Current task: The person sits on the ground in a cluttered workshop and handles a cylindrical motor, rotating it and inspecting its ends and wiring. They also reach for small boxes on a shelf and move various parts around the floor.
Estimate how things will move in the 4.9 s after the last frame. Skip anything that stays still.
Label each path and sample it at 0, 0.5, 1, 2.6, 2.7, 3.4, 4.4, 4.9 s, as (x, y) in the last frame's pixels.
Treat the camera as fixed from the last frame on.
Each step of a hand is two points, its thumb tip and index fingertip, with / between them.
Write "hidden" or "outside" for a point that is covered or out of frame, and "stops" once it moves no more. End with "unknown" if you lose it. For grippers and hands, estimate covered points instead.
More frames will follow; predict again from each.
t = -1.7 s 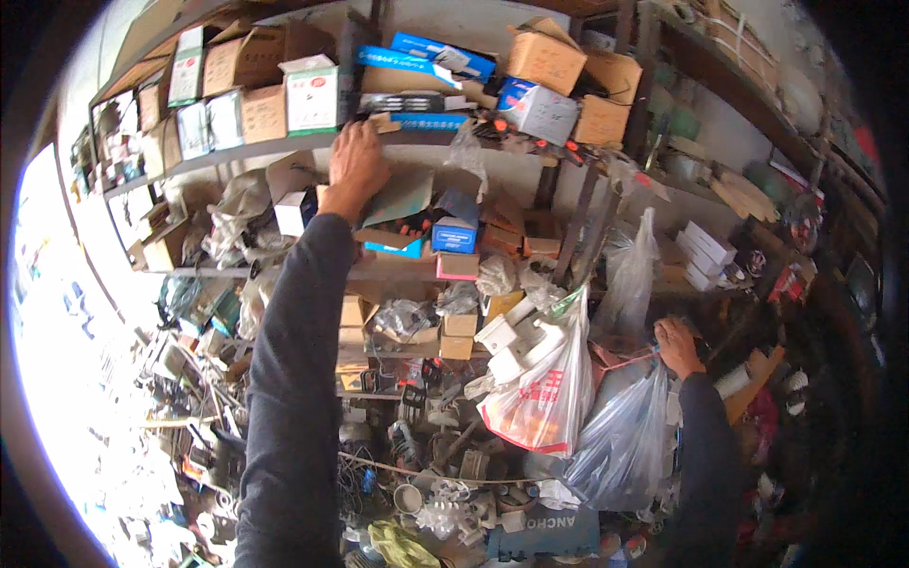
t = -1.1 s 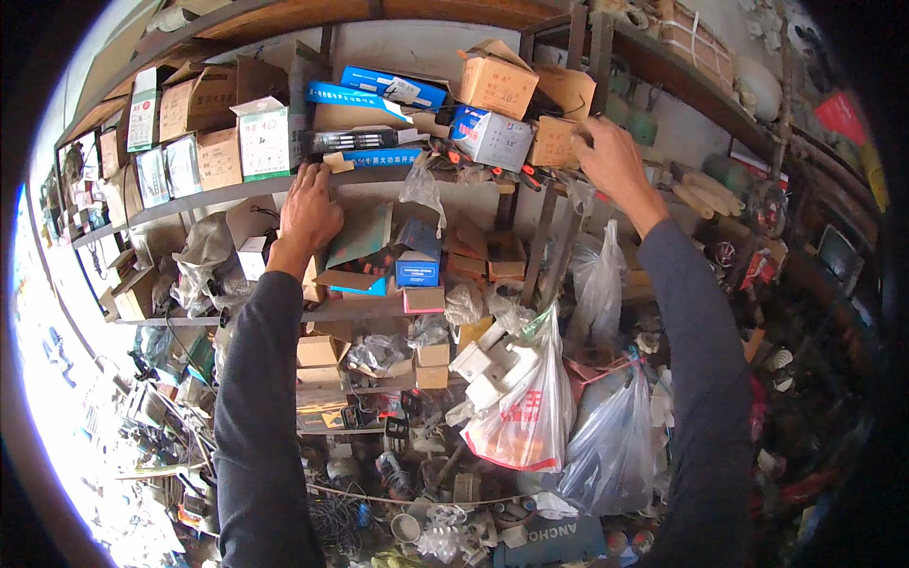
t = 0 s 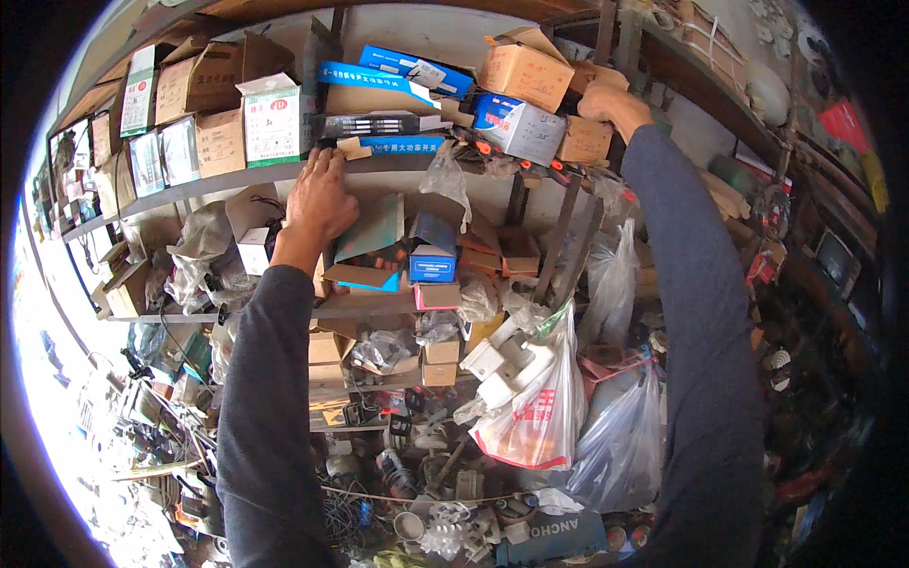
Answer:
black cylindrical capacitor with loose wires: hidden hidden hidden (590, 84) (598, 75) (677, 232) outside outside
left hand: (339, 195)/(337, 150) (342, 194)/(337, 151) (344, 195)/(337, 149) (343, 194)/(339, 147) (342, 194)/(339, 148) (344, 189)/(341, 147) outside outside
right hand: (588, 108)/(593, 107) (579, 110)/(593, 113) (567, 104)/(583, 103) (587, 62)/(609, 86) (603, 51)/(612, 76) (651, 225)/(664, 202) outside outside

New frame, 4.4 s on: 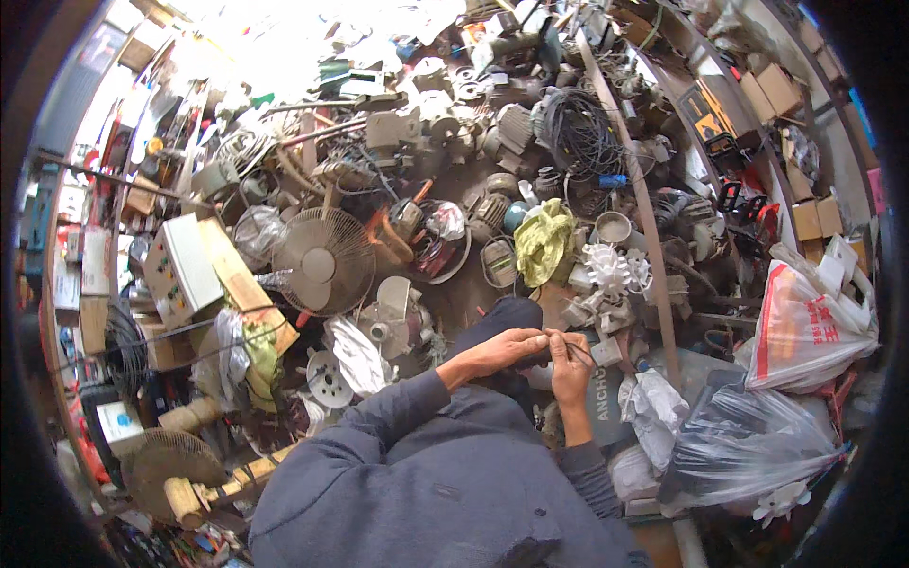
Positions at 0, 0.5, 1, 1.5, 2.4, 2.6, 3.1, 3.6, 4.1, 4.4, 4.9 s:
black cylindrical capacitor with loose wires: (531, 355) (475, 354) (450, 265) (403, 224) (399, 96) (398, 66) (340, 75) (349, 75) (352, 38) (344, 27) (342, 18)
left hand: (544, 335)/(556, 344) (486, 338)/(496, 339) (446, 252)/(460, 244) (409, 199)/(425, 208) (387, 93)/(395, 86) (381, 66)/(392, 59) (324, 69)/(332, 67) (339, 68)/(343, 69) (348, 35)/(352, 37) (341, 24)/(345, 25) (336, 17)/(340, 18)
right hand: (556, 337)/(550, 333) (541, 310)/(531, 315) (516, 218)/(513, 229) (445, 158)/(448, 169) (465, 74)/(469, 84) (522, 77)/(524, 85) (571, 105)/(573, 114) (594, 125)/(595, 131) (515, 31)/(518, 34) (500, 7)/(503, 11) outside

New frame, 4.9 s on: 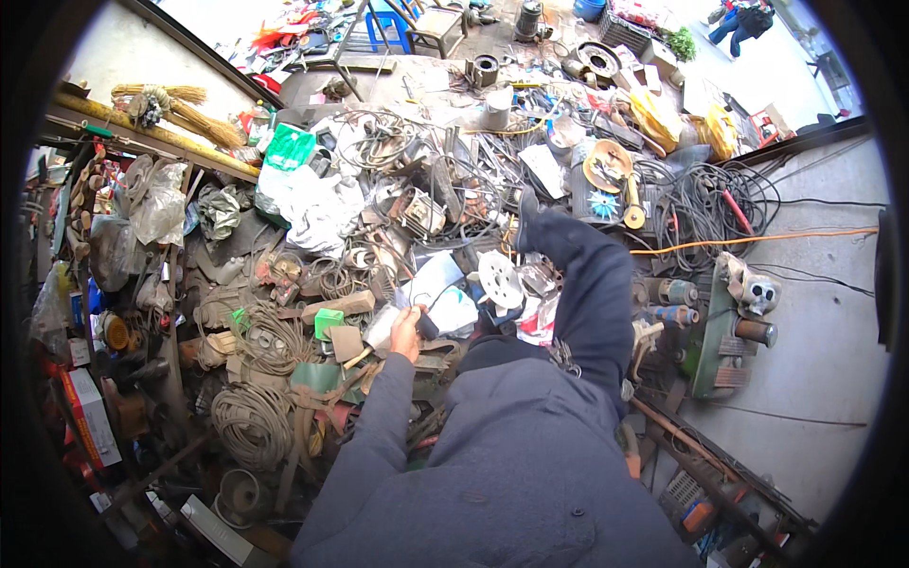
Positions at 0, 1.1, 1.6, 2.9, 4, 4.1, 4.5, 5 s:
black cylindrical capacitor with loose wires: (425, 325) (397, 180) (367, 61) outside outside outside outside outside
left hand: (415, 308)/(421, 306) (373, 171)/(378, 172) (352, 56)/(356, 58) outside outside outside outside outside
right hand: (616, 452)/(616, 456) (628, 137)/(629, 146) (592, 64)/(593, 71) (526, 38)/(525, 43) outside outside outside (529, 12)/(529, 15)

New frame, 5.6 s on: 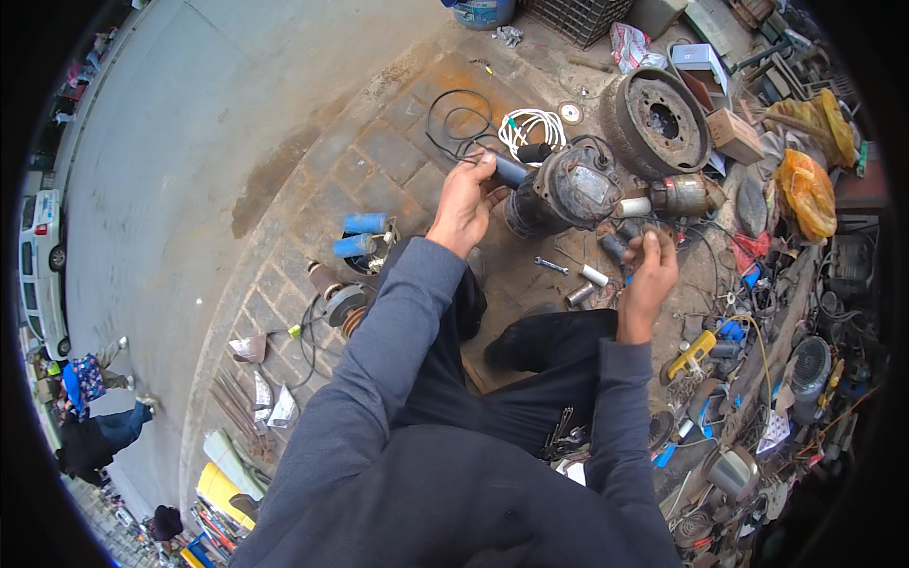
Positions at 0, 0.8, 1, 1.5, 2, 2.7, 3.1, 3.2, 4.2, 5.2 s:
black cylindrical capacitor with loose wires: (508, 172) (499, 138) (503, 119) (502, 111) (502, 119) (499, 123) (496, 125) (490, 123) (688, 358) outside
left hand: (489, 153)/(496, 148) (486, 127)/(493, 126) (487, 106)/(495, 104) (514, 116)/(501, 94) (526, 142)/(502, 98) (520, 144)/(496, 104) (516, 146)/(495, 107) (506, 134)/(483, 102) (657, 315)/(679, 289) (658, 278)/(653, 272)
right hand: (651, 230)/(644, 224) (547, 152)/(549, 135) (548, 155)/(550, 129) (539, 158)/(542, 130) (537, 158)/(537, 131) (534, 160)/(533, 131) (534, 161)/(532, 133) (533, 160)/(532, 133) (702, 358)/(695, 346) outside

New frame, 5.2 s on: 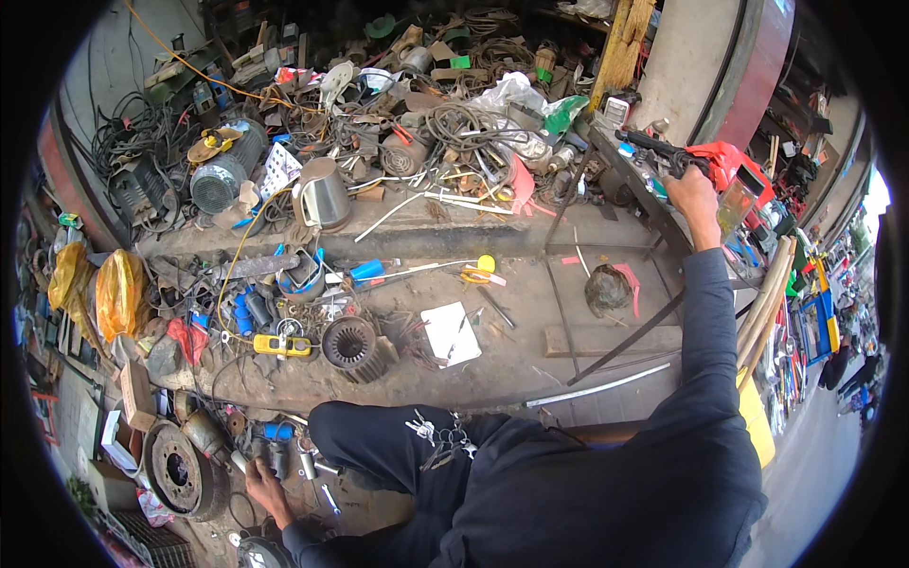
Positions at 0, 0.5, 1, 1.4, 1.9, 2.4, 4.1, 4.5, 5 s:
black capacitor wired to the pump: hidden hidden hidden hidden outside outside (266, 563) stops
grey metal pump top cover with ring hook: (261, 559) (261, 559) (261, 559) (261, 559) (263, 563) (268, 560) (240, 533) stops
left hand: (257, 460)/(259, 461) (259, 461)/(262, 464) (271, 468)/(267, 465) outside outside outside (266, 558)/outside (279, 559)/outside (280, 563)/outside
right hand: (669, 177)/(688, 177) (691, 196)/(698, 189) (606, 153)/(607, 141) (254, 434)/(245, 429) (280, 554)/(233, 535) (234, 543)/(238, 537) (204, 511)/(219, 525) stops

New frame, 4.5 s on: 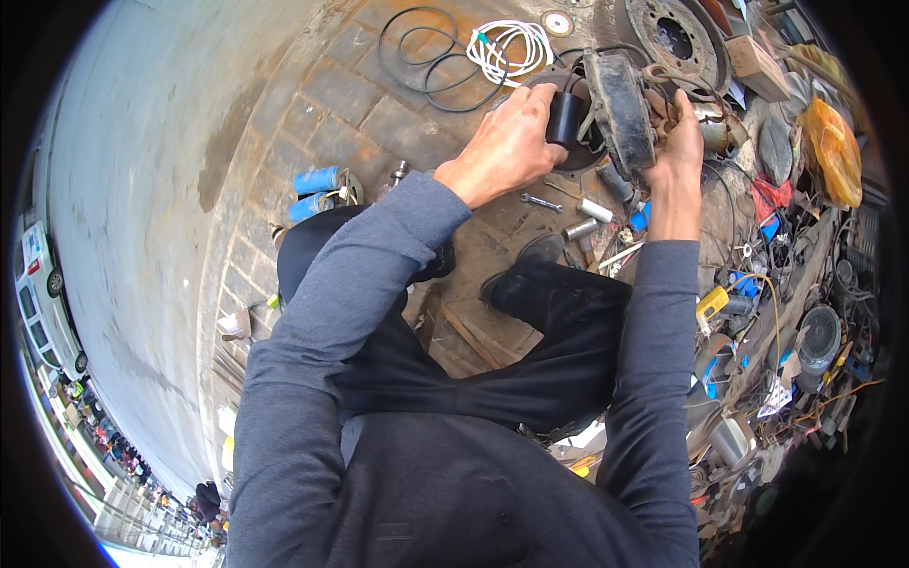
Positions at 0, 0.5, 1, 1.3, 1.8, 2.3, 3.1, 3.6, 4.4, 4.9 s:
dark ribbed pump motor body: (572, 146) (572, 146) (572, 146) (572, 146) (572, 146) (528, 143) (537, 131) (546, 139) (552, 151) (549, 149)
grey metal pump top cover with ring hook: (622, 112) (619, 109) (590, 107) (584, 107) (574, 118) (570, 122) (565, 114) (562, 114) (574, 107) (575, 107)
left hand: (560, 147)/(550, 94) (552, 138)/(554, 87) (530, 115)/(545, 97) (519, 101)/(527, 85) (524, 72)/(529, 74) (549, 74)/(554, 71) (524, 147)/(527, 81) (532, 152)/(536, 80) (535, 123)/(548, 82) (542, 107)/(553, 80)
right hand: (681, 93)/(649, 85) (680, 89)/(650, 79) (657, 74)/(629, 70) (649, 71)/(624, 74) (640, 83)/(623, 83) (622, 113)/(625, 91) (665, 147)/(670, 129) (662, 135)/(670, 123) (663, 145)/(663, 133) (657, 145)/(669, 136)

